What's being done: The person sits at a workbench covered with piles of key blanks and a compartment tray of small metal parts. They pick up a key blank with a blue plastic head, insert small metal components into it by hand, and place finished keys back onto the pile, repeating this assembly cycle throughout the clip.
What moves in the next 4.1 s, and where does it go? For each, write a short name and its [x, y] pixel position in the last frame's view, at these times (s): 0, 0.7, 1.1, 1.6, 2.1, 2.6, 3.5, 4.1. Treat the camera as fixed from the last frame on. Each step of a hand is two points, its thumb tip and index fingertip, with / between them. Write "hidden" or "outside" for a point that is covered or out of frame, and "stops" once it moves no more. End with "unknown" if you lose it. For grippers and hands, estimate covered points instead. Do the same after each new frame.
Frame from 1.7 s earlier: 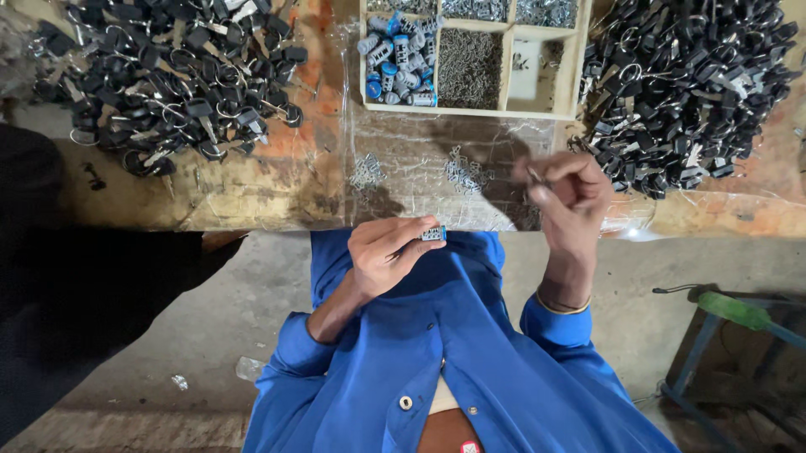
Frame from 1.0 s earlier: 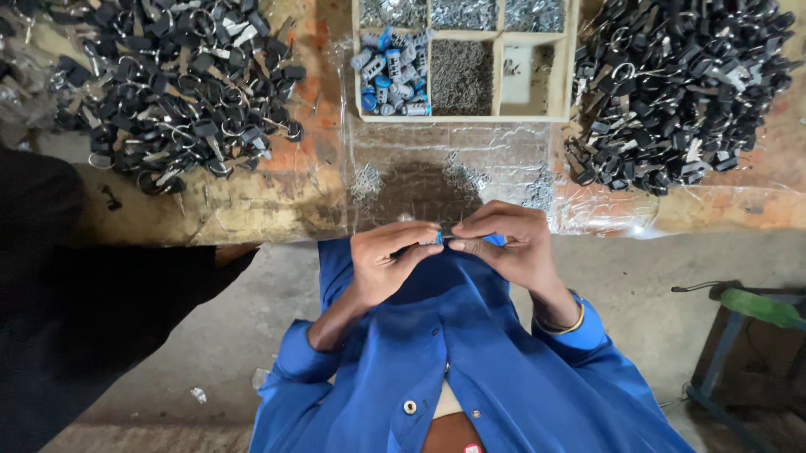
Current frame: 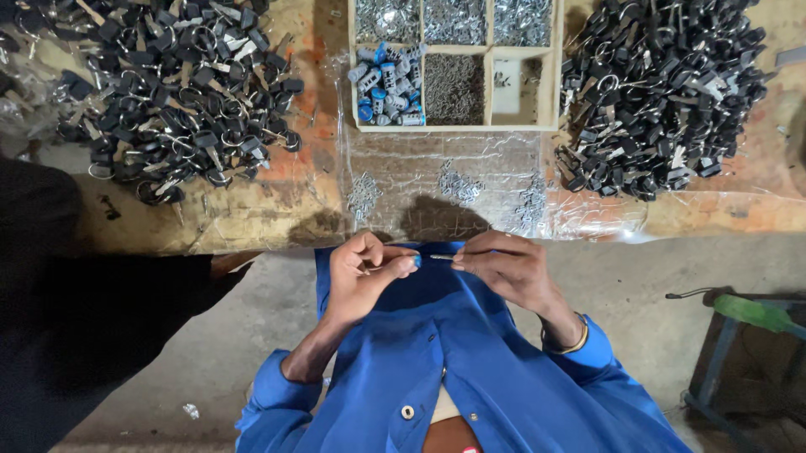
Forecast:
blue-capped lock cylinder: [412, 262] [422, 262] [425, 263] [424, 269] [410, 261] [429, 264] stops
black-headed keys on ring: [451, 257] [443, 262] [445, 262] [446, 269] [478, 250] [448, 245] stops
left hand: [407, 260]/[380, 263] [418, 260]/[385, 261] [418, 264]/[388, 262] [417, 268]/[383, 269] [406, 264]/[374, 266] [425, 270]/[407, 267] [426, 269]/[395, 267] [427, 267]/[408, 263]
right hand: [464, 271]/[458, 263] [448, 269]/[443, 262] [454, 270]/[449, 264] [443, 280]/[442, 262] [472, 269]/[451, 261] [438, 274]/[432, 257] stops

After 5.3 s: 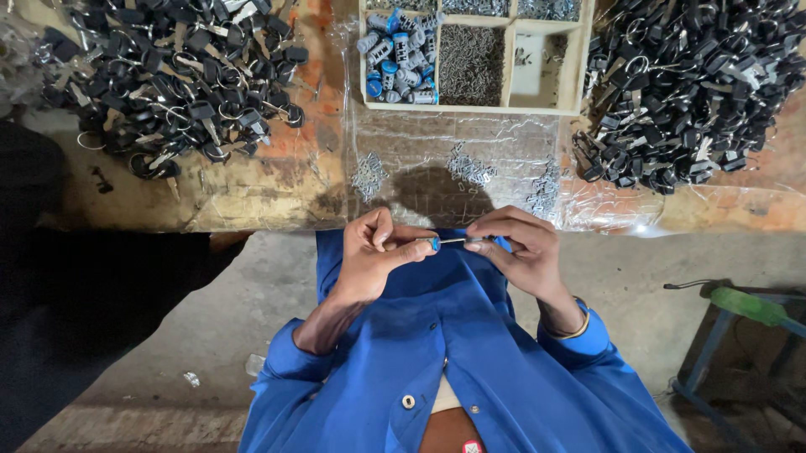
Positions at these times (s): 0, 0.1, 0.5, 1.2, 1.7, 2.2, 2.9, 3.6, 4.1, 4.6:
blue-capped lock cylinder: [429, 245] [430, 245] [449, 260] hidden hidden hidden hidden hidden hidden hidden
black-headed keys on ring: [469, 239] [464, 243] [469, 255] hidden hidden hidden hidden hidden hidden hidden
blue-capped lock cylinder: hidden hidden hidden hidden hidden hidden [444, 8] [455, 44] stops
black-headed keys on ring: hidden hidden hidden hidden hidden [655, 113] [540, 137] [518, 134] stops
left hand: [420, 245]/[384, 241] [422, 246]/[386, 242] [439, 264]/[406, 258] [444, 270]/[429, 260] [430, 174]/[417, 165] [441, 48]/[433, 5] [456, 27]/[446, 3] [441, 63]/[445, 35] [445, 67]/[444, 38] [442, 64]/[440, 42]
right hand: [473, 245]/[472, 232] [471, 257]/[465, 245] [497, 261]/[476, 248] [627, 64]/[629, 38] [599, 110]/[613, 100] [643, 100]/[650, 102] [529, 145]/[537, 125] [474, 54]/[473, 34] [475, 52]/[470, 40] [474, 57]/[463, 26]

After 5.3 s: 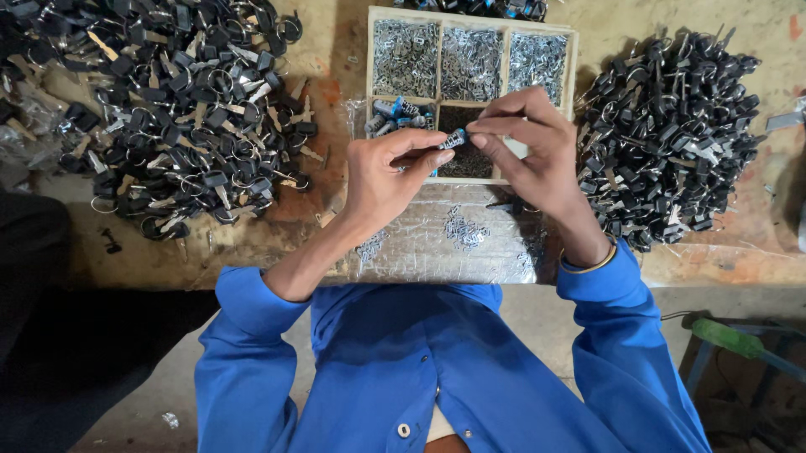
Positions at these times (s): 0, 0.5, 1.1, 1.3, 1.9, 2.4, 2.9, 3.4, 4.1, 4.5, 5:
right hand: [473, 140]/[473, 125] [464, 145]/[461, 134] [459, 152]/[458, 140] [461, 158]/[459, 146] [459, 146]/[462, 141] [467, 150]/[472, 136] [469, 141]/[473, 132] [468, 145]/[468, 132] [464, 159]/[461, 148] [470, 151]/[468, 139] [474, 141]/[471, 130]

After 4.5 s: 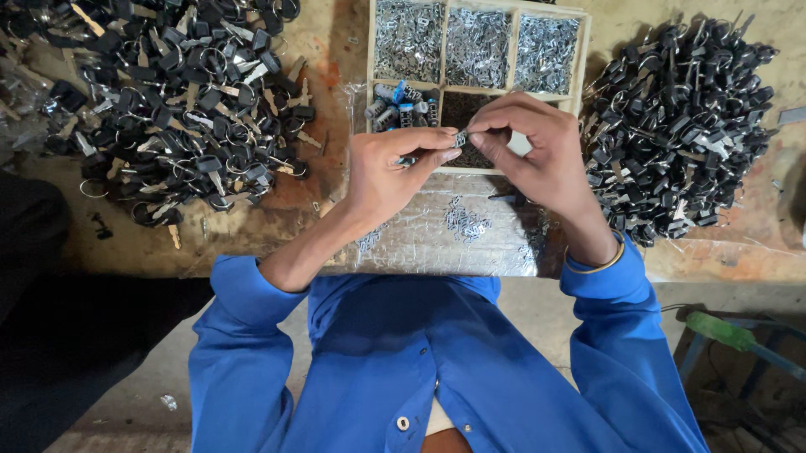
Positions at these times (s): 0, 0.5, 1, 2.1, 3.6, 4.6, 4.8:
blue-capped lock cylinder: [460, 138] [463, 135] [462, 134] [457, 140] [426, 201] [384, 280] [404, 280]
left hand: [449, 151]/[449, 136] [448, 147]/[447, 131] [445, 146]/[447, 132] [443, 151]/[449, 139] [414, 212]/[406, 197] [382, 291]/[373, 279] [400, 291]/[394, 279]
right hand: [475, 140]/[473, 127] [478, 130]/[476, 118] [480, 124]/[483, 116] [472, 146]/[469, 134] [432, 262]/[435, 245] [413, 292]/[412, 260] [445, 295]/[435, 282]

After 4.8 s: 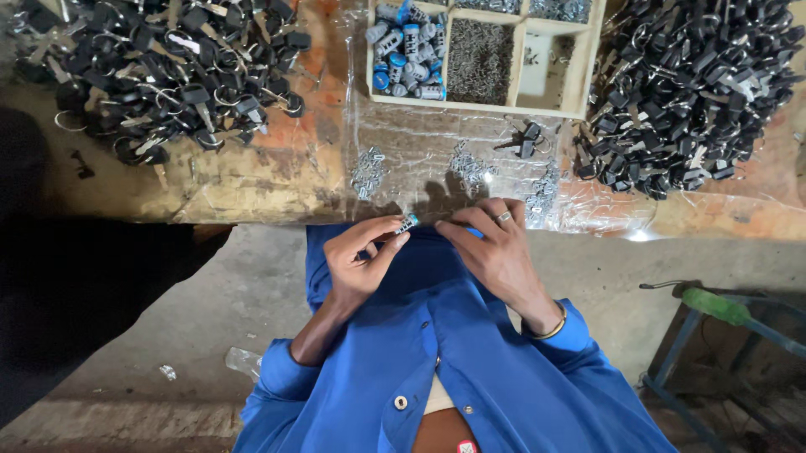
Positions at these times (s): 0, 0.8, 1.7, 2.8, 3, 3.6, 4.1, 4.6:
blue-capped lock cylinder: [407, 224] [421, 218] [417, 217] [375, 210] [391, 214] [426, 216] stops
left hand: [402, 236]/[396, 223] [418, 230]/[413, 215] [411, 230]/[406, 215] [371, 224]/[365, 211] [387, 227]/[381, 214] [421, 231]/[417, 215] stops
right hand: [450, 240]/[439, 224] [443, 225]/[437, 212] [453, 240]/[452, 225] [409, 237]/[404, 211] [418, 236]/[419, 224] [445, 225]/[442, 213] [436, 231]/[448, 215] [438, 224]/[438, 208]

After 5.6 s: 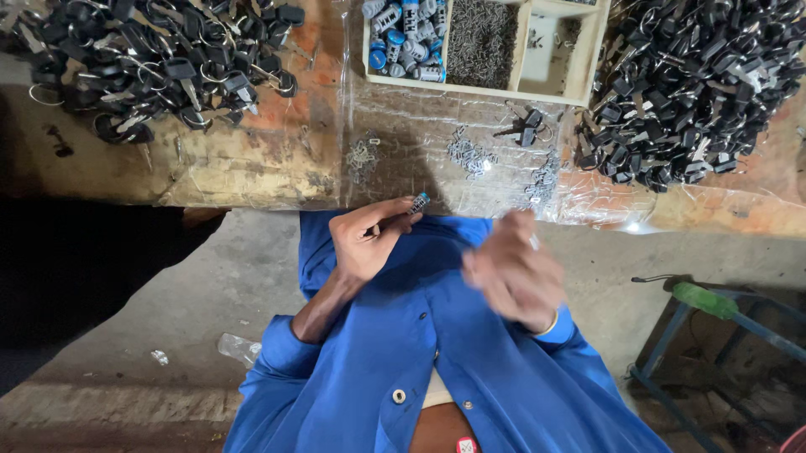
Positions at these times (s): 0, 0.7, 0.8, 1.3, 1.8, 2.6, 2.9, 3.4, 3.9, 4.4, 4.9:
blue-capped lock cylinder: [418, 204] [419, 203] [419, 202] [419, 204] [427, 206] [430, 205] [427, 206] [440, 209] [439, 209] [434, 205] [434, 204]
left hand: [406, 218]/[405, 204] [408, 216]/[407, 201] [408, 214]/[408, 200] [407, 218]/[406, 203] [418, 217]/[415, 203] [418, 218]/[416, 204] [416, 220]/[414, 204] [433, 220]/[428, 207] [431, 222]/[426, 205] stops
right hand: [463, 265]/[475, 273] [427, 345]/[421, 331] [441, 271]/[438, 259] [431, 217]/[440, 195] [506, 179]/[518, 159] [464, 225]/[466, 214] [435, 221]/[442, 212] [516, 187]/[540, 164] [496, 205]/[535, 167] [467, 224]/[471, 218] [448, 214]/[448, 207]

